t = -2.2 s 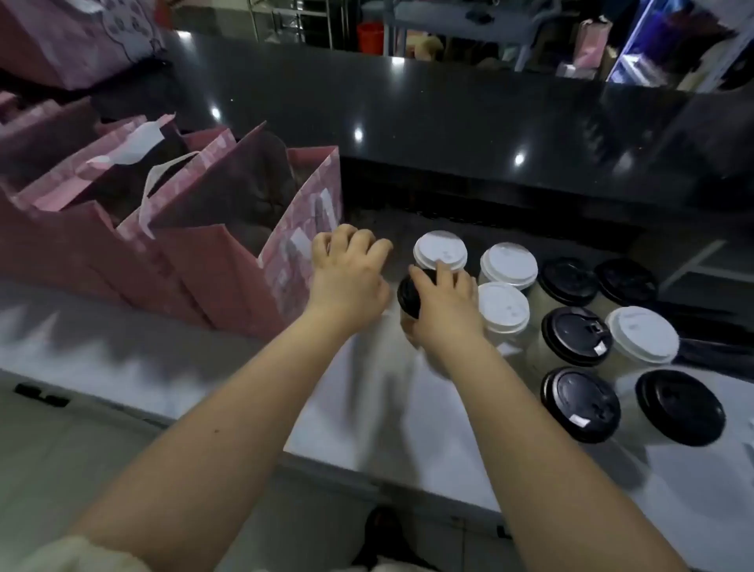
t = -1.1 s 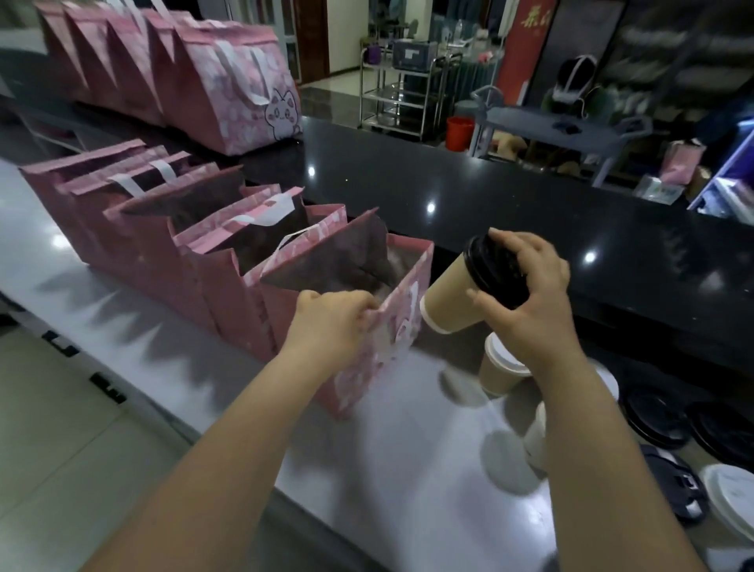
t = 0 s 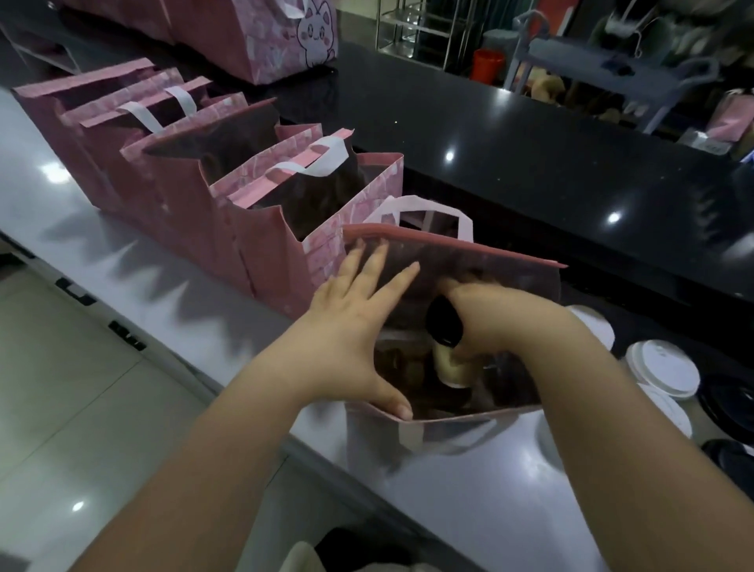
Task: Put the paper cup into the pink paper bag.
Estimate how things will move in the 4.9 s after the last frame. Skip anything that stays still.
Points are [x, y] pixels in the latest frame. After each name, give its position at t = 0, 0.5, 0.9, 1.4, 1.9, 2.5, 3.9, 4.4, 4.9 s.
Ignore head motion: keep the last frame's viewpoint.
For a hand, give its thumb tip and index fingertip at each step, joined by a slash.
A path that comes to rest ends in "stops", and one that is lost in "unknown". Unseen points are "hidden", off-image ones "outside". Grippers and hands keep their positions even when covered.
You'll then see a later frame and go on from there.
paper cup with black lid: [452, 336] [402, 332] [412, 348] [416, 336] stops
paper cup with black lid: [738, 564] [738, 564] [738, 564] [738, 564] [738, 564] hidden outside outside [589, 264]
left hand: [409, 412]/[416, 260] [411, 412]/[417, 260] [409, 412]/[412, 267] [411, 409]/[408, 274] [417, 331]/[415, 250] [542, 301]/[568, 266] [713, 499]/[745, 466] [600, 336]/[624, 279] [473, 318]/[491, 256]
right hand: [451, 358]/[429, 288] [397, 361]/[386, 280] [405, 362]/[387, 306] [393, 355]/[385, 303] [405, 356]/[409, 304] [583, 332]/[585, 284] outside [741, 401]/outside [570, 291]/[613, 190]

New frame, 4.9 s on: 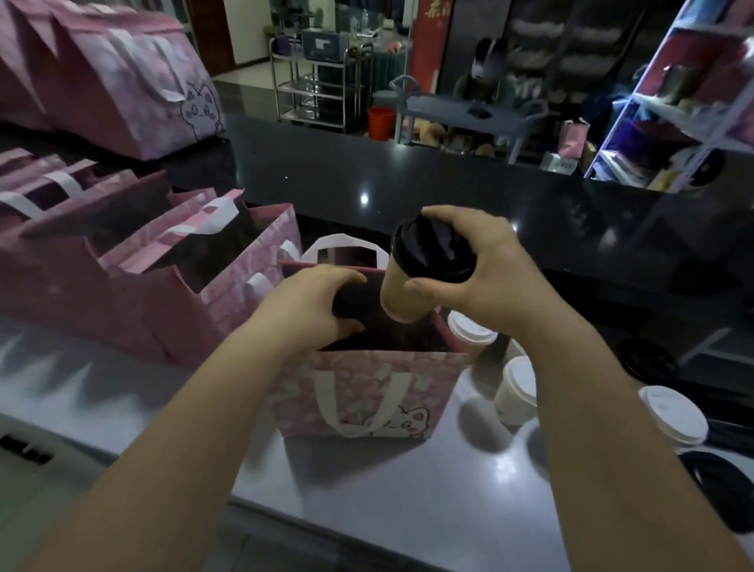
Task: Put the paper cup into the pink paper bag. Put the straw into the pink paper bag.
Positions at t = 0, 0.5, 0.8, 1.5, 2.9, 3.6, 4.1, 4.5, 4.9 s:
pink paper bag with cat print: [365, 360] [361, 353] [367, 359] [370, 364] [418, 377] stops
paper cup with black lid: [424, 264] [368, 317] [392, 341] hidden hidden hidden hidden hidden hidden
left hand: [362, 328]/[367, 274] [344, 379]/[359, 263] [341, 401]/[364, 273] [347, 398]/[361, 276] outside outside outside [748, 433]/[725, 404] [737, 438]/[721, 412]
right hand: [408, 286]/[424, 208] [386, 350]/[375, 283] [407, 366]/[406, 310] [374, 394]/[387, 329] outside outside outside outside [736, 421]/[721, 413]

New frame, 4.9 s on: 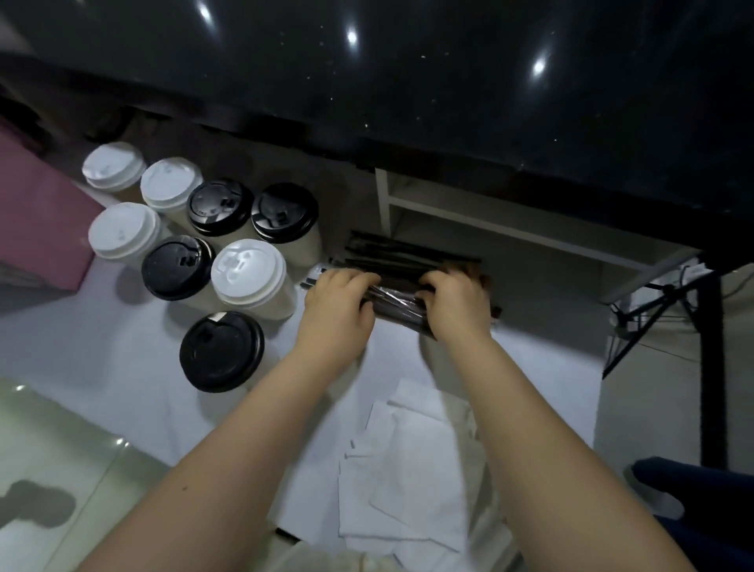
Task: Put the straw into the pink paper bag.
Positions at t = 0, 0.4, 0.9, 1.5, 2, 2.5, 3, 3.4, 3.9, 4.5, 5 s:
pink paper bag with cat print: [41, 218] [41, 218] [41, 218] [41, 218] [41, 218] [41, 218] [41, 218] [12, 218] [25, 214] [35, 248] [35, 248]
wrapped black straw: hidden hidden [422, 274] [296, 274] outside outside outside outside hidden hidden hidden
left hand: [365, 306]/[374, 278] [376, 316]/[384, 283] [372, 301]/[384, 261] [198, 308]/[211, 253] outside outside outside outside outside outside outside
right hand: [424, 291]/[422, 282] [418, 287]/[419, 286] [461, 296]/[444, 281] [340, 294]/[330, 291] outside outside outside outside outside outside outside

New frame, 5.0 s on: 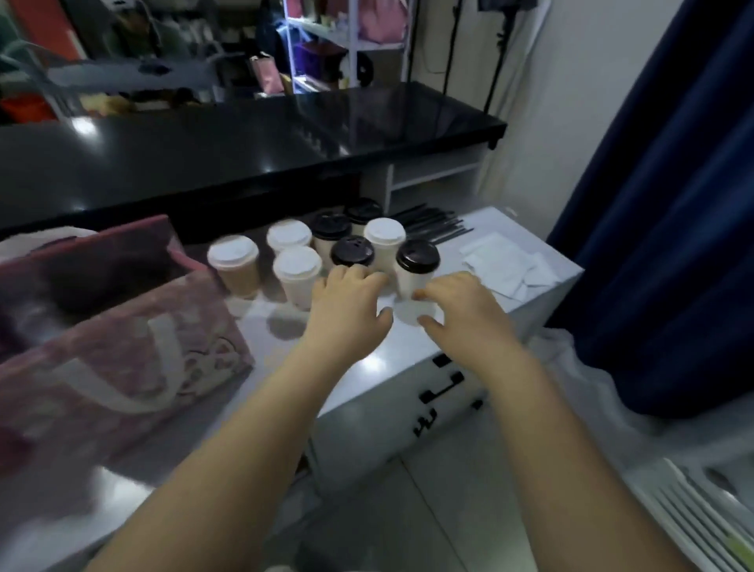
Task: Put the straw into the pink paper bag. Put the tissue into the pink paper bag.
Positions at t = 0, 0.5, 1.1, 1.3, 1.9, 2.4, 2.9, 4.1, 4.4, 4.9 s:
white tissue: [504, 262] [504, 262] [504, 262] [504, 262] [494, 263] [508, 238] [505, 218] [278, 358] [129, 265] [60, 265]
left hand: [389, 304]/[387, 276] [525, 366]/[522, 341] [488, 250]/[484, 234] [483, 244]/[477, 231] [476, 250]/[469, 245] [481, 247]/[468, 236] [481, 244]/[466, 231] [192, 436]/[148, 405] [42, 359]/outside [35, 319]/outside
right hand: [420, 313]/[413, 291] [561, 371]/[552, 356] [515, 252]/[507, 243] [516, 242]/[508, 232] [492, 252]/[486, 246] [510, 232]/[508, 222] [506, 211]/[499, 207] [279, 326]/[264, 327] [138, 233]/[114, 220] [82, 250]/[44, 249]

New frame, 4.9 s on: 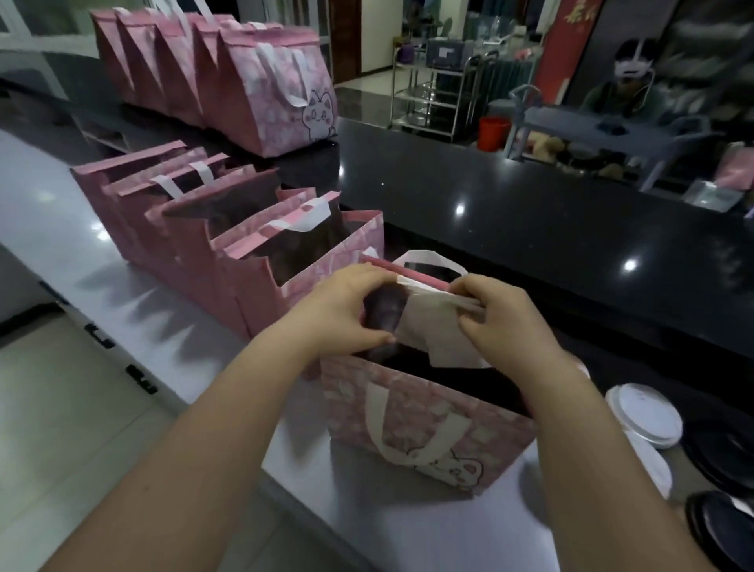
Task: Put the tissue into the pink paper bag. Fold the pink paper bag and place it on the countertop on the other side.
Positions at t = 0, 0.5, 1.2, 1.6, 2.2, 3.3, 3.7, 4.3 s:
pink paper bag with cat print: [424, 389] [431, 384] [437, 387] [432, 398] [438, 396] [449, 414] [448, 412] [452, 418]
white tissue: [439, 321] [431, 323] [418, 347] hidden hidden hidden hidden hidden
left hand: [392, 339]/[398, 278] [401, 340]/[410, 262] [338, 358]/[348, 318] [371, 346]/[379, 332] [380, 337]/[385, 327] [413, 338]/[413, 325] [419, 348]/[413, 331] [461, 342]/[473, 347]
right hand: [461, 312]/[441, 297] [464, 319]/[449, 291] [546, 405]/[525, 383] [499, 394]/[500, 386] [505, 395]/[518, 390] [541, 401]/[544, 381] [512, 399]/[530, 381] [481, 363]/[476, 363]

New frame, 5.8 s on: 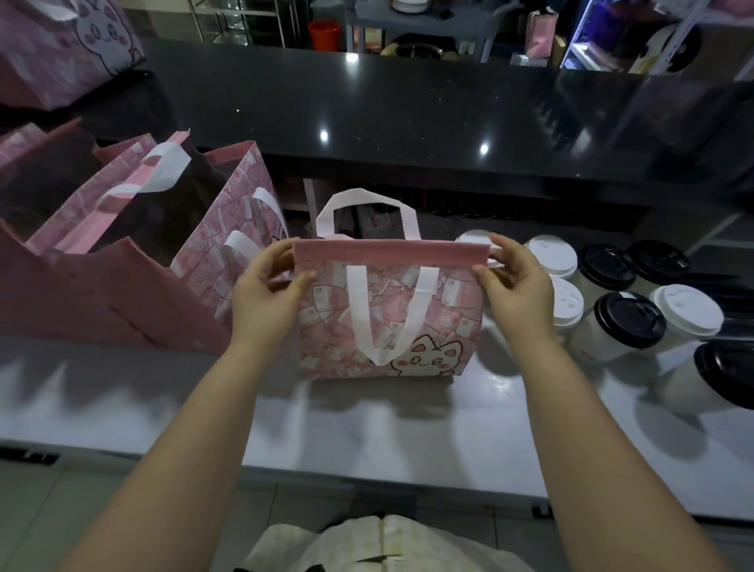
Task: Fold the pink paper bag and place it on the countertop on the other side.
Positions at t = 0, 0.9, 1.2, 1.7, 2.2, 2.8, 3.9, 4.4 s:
pink paper bag with cat print: [389, 309] [391, 177] [314, 9] outside hidden hidden hidden hidden
left hand: [315, 272]/[304, 241] [287, 204]/[286, 204] [175, 53]/[168, 48] outside unknown
right hand: [476, 269]/[485, 241] [496, 208]/[498, 179] [446, 48]/[457, 20] outside outside unknown

